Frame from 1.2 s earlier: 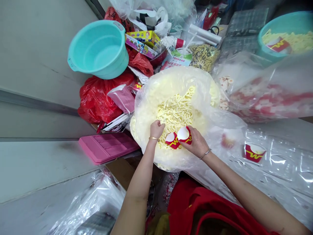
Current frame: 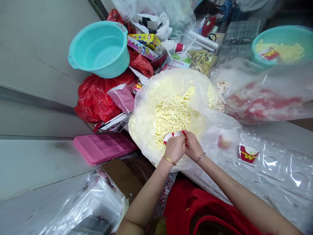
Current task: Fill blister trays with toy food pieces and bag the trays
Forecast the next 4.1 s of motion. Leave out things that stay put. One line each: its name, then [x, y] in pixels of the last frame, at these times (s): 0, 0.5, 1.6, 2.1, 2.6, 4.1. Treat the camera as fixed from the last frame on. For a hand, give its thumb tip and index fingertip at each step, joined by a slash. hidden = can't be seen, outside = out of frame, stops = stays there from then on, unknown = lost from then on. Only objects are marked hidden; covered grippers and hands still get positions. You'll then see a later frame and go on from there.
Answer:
red toy fries carton: [183, 136] [185, 137] [186, 136] [183, 135] [198, 163] hidden
left hand: [184, 141]/[186, 145] [166, 125]/[166, 125] [172, 119]/[175, 115] [180, 130]/[179, 131] [198, 165]/[201, 158] [287, 179]/[289, 168]
right hand: [182, 143]/[182, 131] [182, 142]/[188, 129] [184, 141]/[189, 129] [180, 141]/[185, 128] [193, 160]/[195, 147] unknown

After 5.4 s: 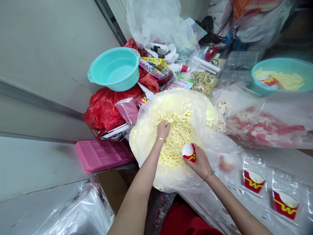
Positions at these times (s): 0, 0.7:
left hand: [170, 124]/[170, 126] [181, 150]/[183, 152]
right hand: [184, 158]/[191, 144] [181, 154]/[184, 141]

